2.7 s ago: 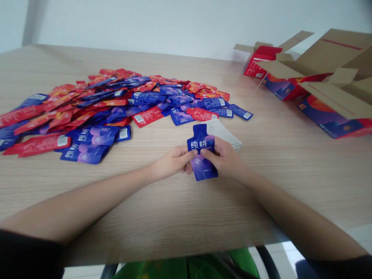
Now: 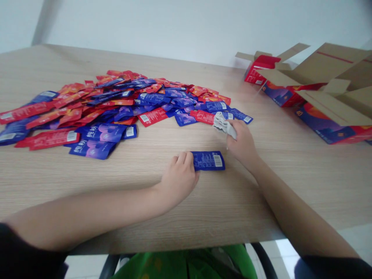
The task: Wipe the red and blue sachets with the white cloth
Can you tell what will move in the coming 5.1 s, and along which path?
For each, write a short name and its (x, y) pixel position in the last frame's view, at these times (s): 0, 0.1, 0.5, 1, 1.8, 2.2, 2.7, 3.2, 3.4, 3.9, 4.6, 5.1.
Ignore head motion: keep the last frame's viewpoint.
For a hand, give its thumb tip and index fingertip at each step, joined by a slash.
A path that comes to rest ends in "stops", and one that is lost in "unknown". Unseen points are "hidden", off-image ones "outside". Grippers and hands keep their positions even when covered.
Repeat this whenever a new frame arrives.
blue sachet: (205, 160) (206, 161) (199, 161) (205, 155) (207, 154) (206, 154) (206, 155) (206, 154) (195, 158) (199, 155) (202, 156) (204, 157)
white cloth: (224, 125) (220, 128) (203, 148) (210, 141) (216, 140) (216, 142) (221, 143) (221, 143) (209, 146) (211, 146) (213, 147) (215, 147)
left hand: (197, 171)/(192, 163) (198, 171)/(192, 165) (195, 179)/(190, 161) (198, 178)/(199, 159) (198, 178)/(197, 157) (199, 178)/(196, 158) (198, 178)/(196, 158) (198, 179)/(195, 158) (197, 177)/(193, 158) (199, 176)/(195, 158) (198, 179)/(195, 159) (197, 177)/(193, 160)
right hand: (230, 134)/(223, 121) (222, 140)/(215, 124) (197, 159)/(196, 145) (206, 149)/(205, 138) (210, 146)/(210, 136) (208, 150)/(209, 138) (210, 152)/(213, 140) (211, 151)/(215, 139) (200, 160)/(200, 144) (205, 157)/(205, 143) (206, 159)/(206, 143) (209, 158)/(208, 143)

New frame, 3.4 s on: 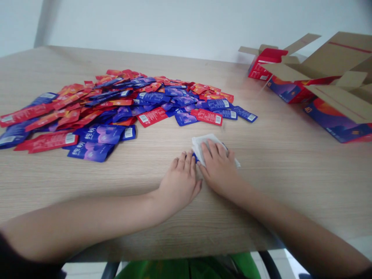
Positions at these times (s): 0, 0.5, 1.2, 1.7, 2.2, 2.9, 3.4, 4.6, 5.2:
blue sachet: (196, 159) (201, 157) (204, 158) (205, 158) (201, 160) (204, 158) (205, 158) (203, 159) (223, 150)
white cloth: (210, 147) (213, 147) (215, 147) (217, 147) (211, 148) (218, 147) (218, 148) (216, 148) (206, 149)
right hand: (201, 162)/(202, 144) (206, 158)/(207, 144) (208, 160)/(207, 143) (211, 159)/(209, 144) (206, 162)/(204, 145) (211, 157)/(212, 142) (211, 161)/(211, 145) (210, 164)/(209, 146) (201, 167)/(197, 149)

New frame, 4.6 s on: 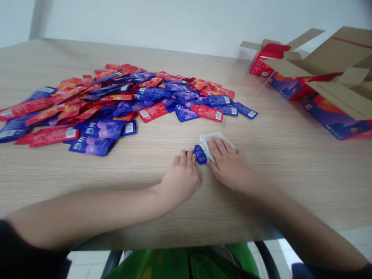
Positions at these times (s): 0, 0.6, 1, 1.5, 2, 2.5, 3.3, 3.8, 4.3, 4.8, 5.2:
blue sachet: (203, 154) (223, 145) (200, 155) (202, 155) (223, 146) (223, 146) (199, 157) (224, 146) (225, 147) (204, 153) (200, 156)
white cloth: (216, 144) (206, 145) (214, 144) (214, 144) (202, 145) (204, 146) (211, 145) (206, 146) (204, 145) (217, 142) (211, 145)
left hand: (198, 173)/(194, 156) (198, 173)/(194, 158) (199, 173)/(194, 156) (198, 174)/(194, 156) (197, 175)/(192, 163) (198, 174)/(194, 161) (199, 174)/(195, 157) (198, 173)/(194, 160) (197, 174)/(194, 160) (199, 173)/(194, 155) (198, 173)/(193, 156)
right hand: (210, 160)/(209, 142) (201, 162)/(198, 145) (206, 158)/(206, 142) (208, 157)/(207, 142) (197, 164)/(193, 147) (200, 164)/(196, 146) (207, 163)/(204, 145) (202, 164)/(197, 147) (199, 164)/(196, 146) (209, 153)/(210, 139) (209, 161)/(205, 144)

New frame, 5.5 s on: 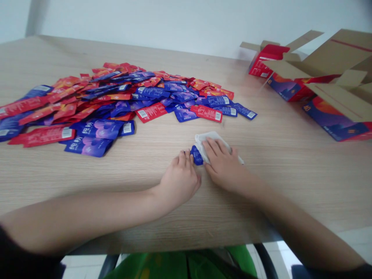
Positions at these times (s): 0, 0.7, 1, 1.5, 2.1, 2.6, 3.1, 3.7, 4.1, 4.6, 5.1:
blue sachet: (199, 156) (222, 146) (219, 143) (217, 138) (216, 139) (217, 139) (217, 138) (218, 138) (199, 150) (201, 149) (202, 148)
white cloth: (212, 144) (205, 146) (199, 144) (200, 142) (197, 143) (199, 142) (200, 142) (200, 142) (210, 138) (212, 138) (214, 137)
left hand: (197, 174)/(192, 156) (196, 175)/(192, 161) (196, 175)/(190, 162) (198, 175)/(192, 159) (199, 175)/(191, 164) (199, 175)/(192, 161) (200, 176)/(192, 159) (200, 175)/(193, 159) (200, 176)/(194, 154) stops
right hand: (207, 160)/(204, 143) (200, 165)/(195, 147) (194, 162)/(189, 145) (196, 157)/(193, 142) (195, 161)/(189, 146) (196, 160)/(190, 144) (197, 159)/(192, 143) (196, 158)/(192, 143) (204, 149)/(202, 136) (206, 147)/(205, 135) (207, 146)/(207, 133)

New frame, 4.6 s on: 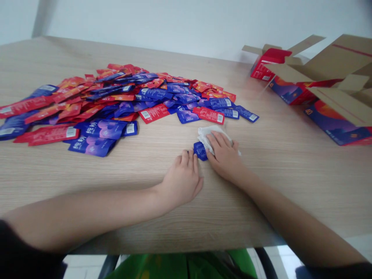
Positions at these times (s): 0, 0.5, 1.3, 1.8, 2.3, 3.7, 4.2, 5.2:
blue sachet: (203, 150) (205, 149) (220, 140) (220, 140) (221, 139) (200, 152) (222, 139) (221, 140)
white cloth: (214, 139) (216, 139) (203, 142) (203, 142) (206, 141) (210, 140) (205, 142) (203, 143)
right hand: (208, 149)/(207, 136) (210, 147)/(209, 135) (199, 161)/(194, 145) (199, 160)/(196, 144) (202, 158)/(199, 142) (205, 152)/(204, 138) (202, 156)/(199, 142) (199, 159)/(195, 145)

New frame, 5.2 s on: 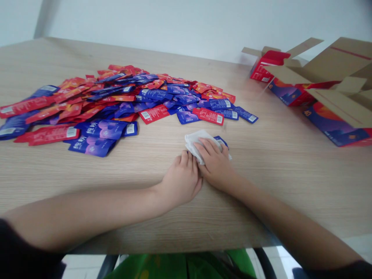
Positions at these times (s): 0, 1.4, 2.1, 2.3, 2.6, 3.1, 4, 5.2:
blue sachet: (220, 140) (202, 152) (220, 141) (199, 152) (221, 140) (197, 152) (204, 150) (206, 150)
white cloth: (202, 143) (213, 140) (203, 143) (211, 141) (206, 142) (209, 141) (216, 139) (219, 138)
right hand: (198, 160)/(194, 145) (207, 151)/(206, 138) (199, 159)/(196, 145) (206, 154)/(203, 139) (200, 158)/(199, 143) (203, 156)/(202, 141) (209, 150)/(208, 136) (211, 146)/(212, 135)

